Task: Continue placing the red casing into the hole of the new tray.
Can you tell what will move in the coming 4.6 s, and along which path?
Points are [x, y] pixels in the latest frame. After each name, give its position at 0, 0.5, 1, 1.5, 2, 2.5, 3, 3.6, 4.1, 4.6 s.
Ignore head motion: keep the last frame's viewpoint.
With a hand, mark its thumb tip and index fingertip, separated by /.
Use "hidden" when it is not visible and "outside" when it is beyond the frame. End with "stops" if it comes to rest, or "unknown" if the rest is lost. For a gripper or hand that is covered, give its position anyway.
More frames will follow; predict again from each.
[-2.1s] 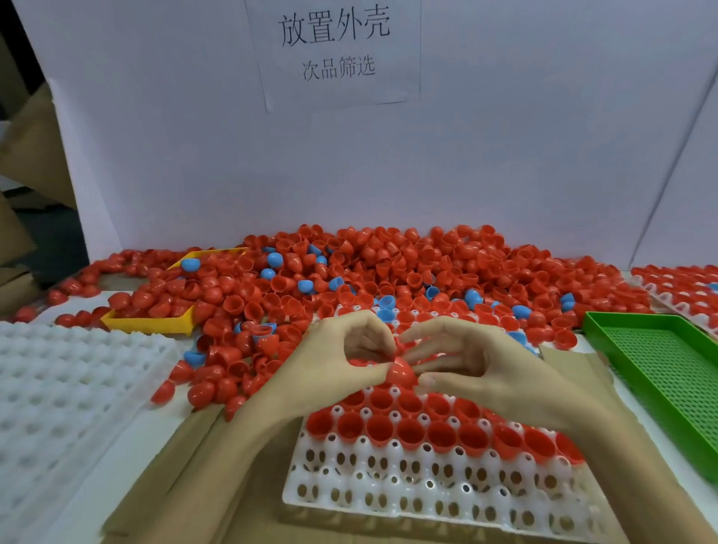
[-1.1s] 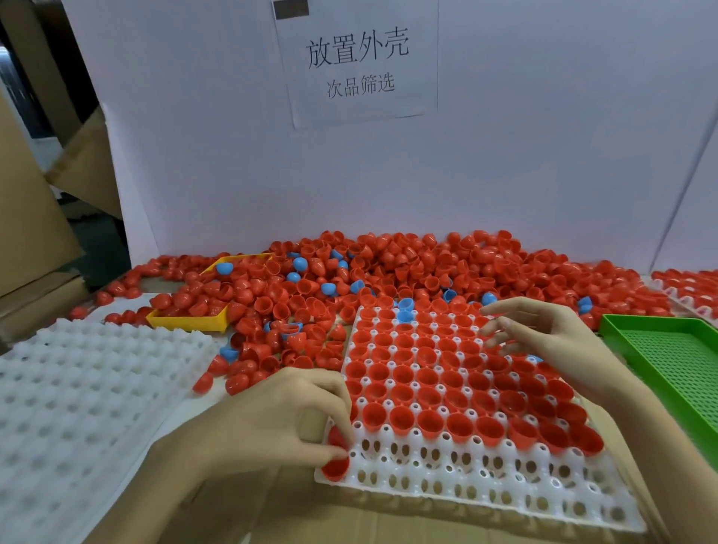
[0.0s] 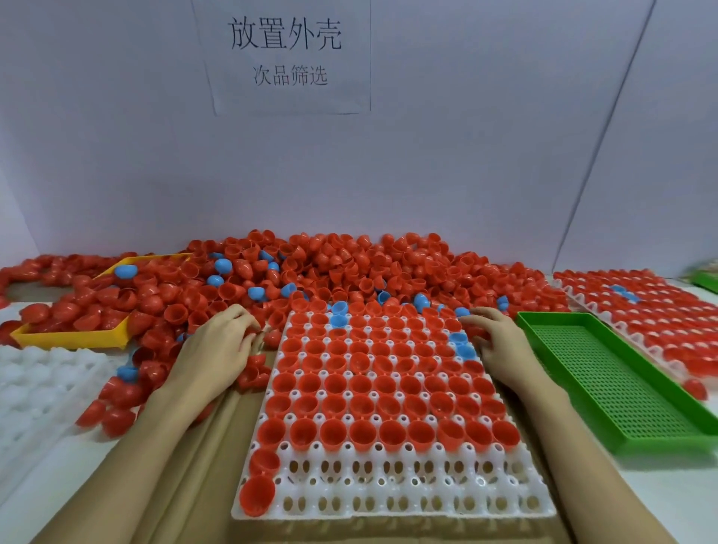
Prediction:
red plastic casing: hidden [446, 297] [390, 346] [367, 355] [358, 357] [341, 355] [332, 365] [291, 502] stops
red plastic casing: hidden hidden [364, 347] [359, 330] [342, 335] [325, 340] [327, 355] [296, 466] stops
left hand: [251, 330]/[258, 327] [300, 318]/[305, 306] [377, 360]/[379, 330] [353, 348]/[364, 314] [343, 334]/[340, 303] [325, 321]/[353, 324] [334, 336]/[358, 337] [293, 307]/[314, 336] [247, 360]/[271, 326] [254, 340]/[261, 324]
right hand: [473, 341]/[459, 322] [459, 295]/[442, 288] [399, 350]/[374, 341] [380, 350]/[380, 333] [355, 354]/[357, 349] [356, 355]/[337, 336] [353, 371]/[336, 363] [285, 488]/[301, 479] [405, 325]/[397, 344] [433, 309]/[419, 326]

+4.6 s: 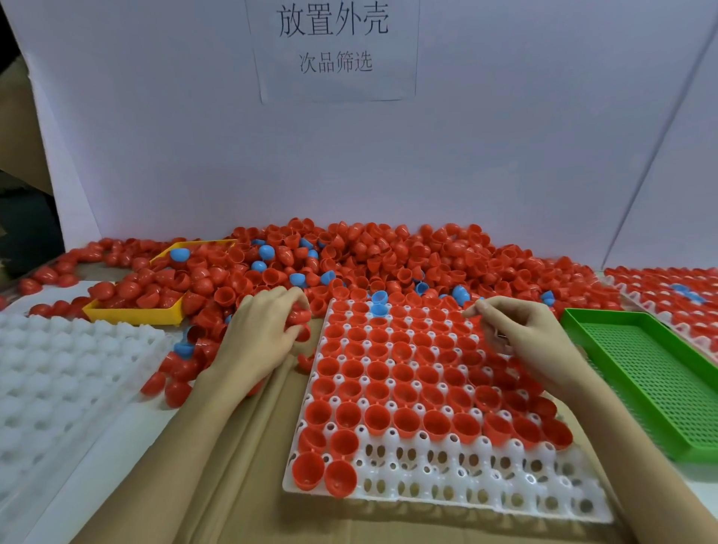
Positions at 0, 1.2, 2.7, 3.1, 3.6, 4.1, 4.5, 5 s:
red plastic casing: hidden hidden [387, 309] [407, 340] [401, 397] [377, 484] stops
red plastic casing: [298, 317] hidden hidden [432, 348] [387, 378] [375, 449] stops
left hand: [299, 324]/[305, 309] [243, 281]/[249, 263] [383, 292]/[396, 296] [406, 303]/[405, 344] [339, 281]/[351, 323] [321, 281]/[334, 321] stops
right hand: [480, 301]/[465, 317] [443, 316]/[431, 327] [440, 334]/[431, 300] [433, 343]/[422, 319] [399, 388]/[394, 383] [372, 475]/[376, 459] [424, 317]/[425, 328] [516, 319]/[501, 298]

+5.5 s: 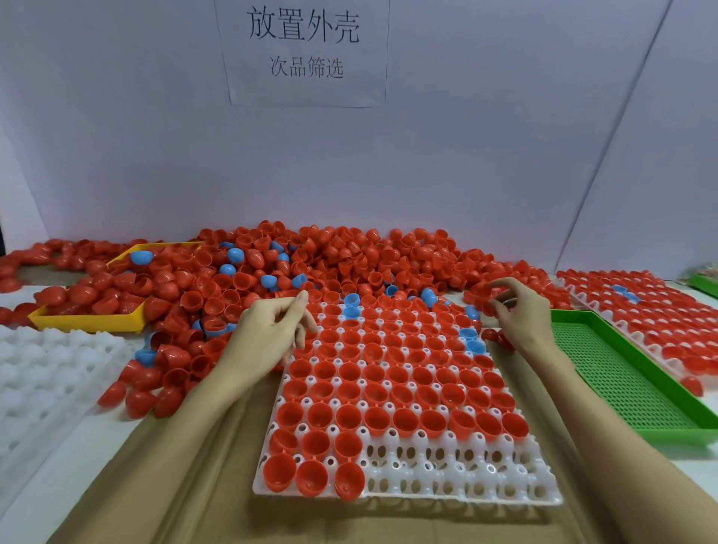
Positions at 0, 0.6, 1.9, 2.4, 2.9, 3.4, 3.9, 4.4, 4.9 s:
red plastic casing: [485, 298] [445, 309] [372, 335] [393, 410] [379, 487] stops
red plastic casing: hidden hidden hidden [377, 397] [378, 450] stops
red plastic casing: hidden hidden hidden hidden hidden hidden [243, 339] [357, 314] [266, 320]
left hand: [305, 289]/[314, 330] [371, 336]/[379, 319] [371, 312]/[380, 348] [336, 291]/[360, 317] [341, 295]/[364, 331] [278, 297]/[280, 297] [255, 338]/[250, 324] [361, 311]/[361, 300] [265, 324]/[272, 311]
right hand: [494, 302]/[490, 287] [444, 303]/[435, 297] [397, 332]/[400, 336] [396, 398]/[387, 395] [376, 482]/[381, 462] [428, 340]/[430, 359] [478, 293]/[462, 311] [452, 307]/[437, 326] [484, 301]/[473, 301]

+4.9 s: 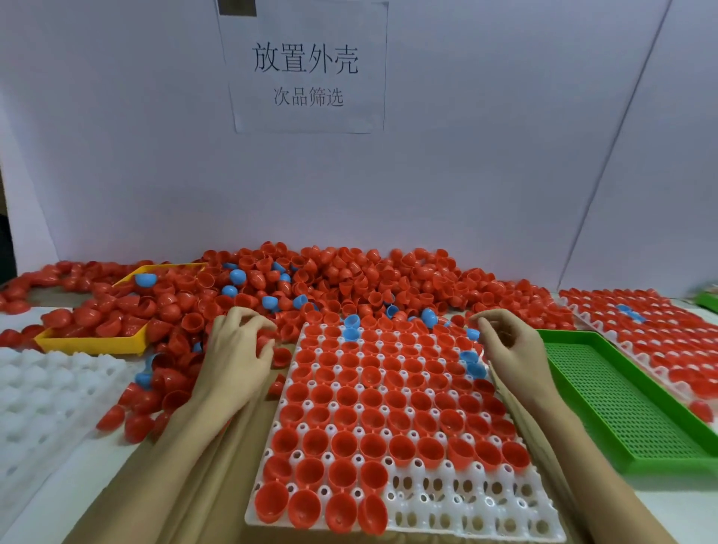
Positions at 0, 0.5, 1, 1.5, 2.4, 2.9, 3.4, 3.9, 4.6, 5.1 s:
red plastic casing: hidden hidden [388, 287] [410, 282] [389, 341] [375, 365] [385, 382] hidden hidden hidden
red plastic casing: [265, 342] hidden hidden hidden [362, 357] [351, 352] [373, 363] hidden hidden hidden
left hand: [264, 346]/[271, 333] [284, 341]/[284, 335] [290, 336]/[291, 334] [298, 340]/[300, 334] [381, 365]/[388, 341] [359, 343]/[337, 339] [383, 376]/[378, 370] unknown
right hand: [482, 322]/[472, 322] [402, 298]/[384, 269] [398, 295]/[386, 287] [418, 285]/[418, 278] [393, 323]/[382, 345] [376, 369]/[378, 389] [398, 396]/[397, 403] unknown

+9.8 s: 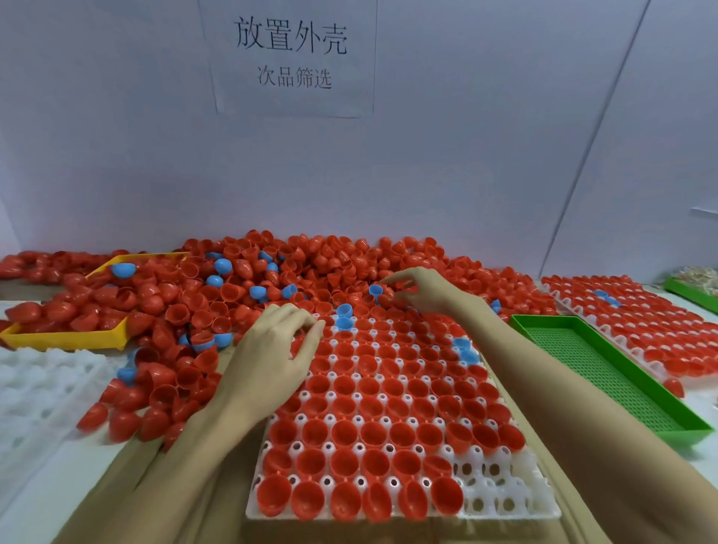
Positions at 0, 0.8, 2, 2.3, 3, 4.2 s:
red plastic casing: [387, 292] [400, 311] [480, 487] [484, 501] stops
red plastic casing: hidden hidden [469, 445] [469, 451] [468, 465] [468, 465]
left hand: [320, 327]/[320, 338] [365, 342]/[375, 317] [487, 474]/[484, 468] [496, 486]/[487, 481] [378, 351]/[371, 361] [310, 317]/[305, 329]
right hand: [397, 295]/[382, 282] [410, 310]/[398, 301] [449, 310]/[427, 311] [446, 312]/[423, 314] [477, 297]/[459, 294] [371, 280]/[374, 278]

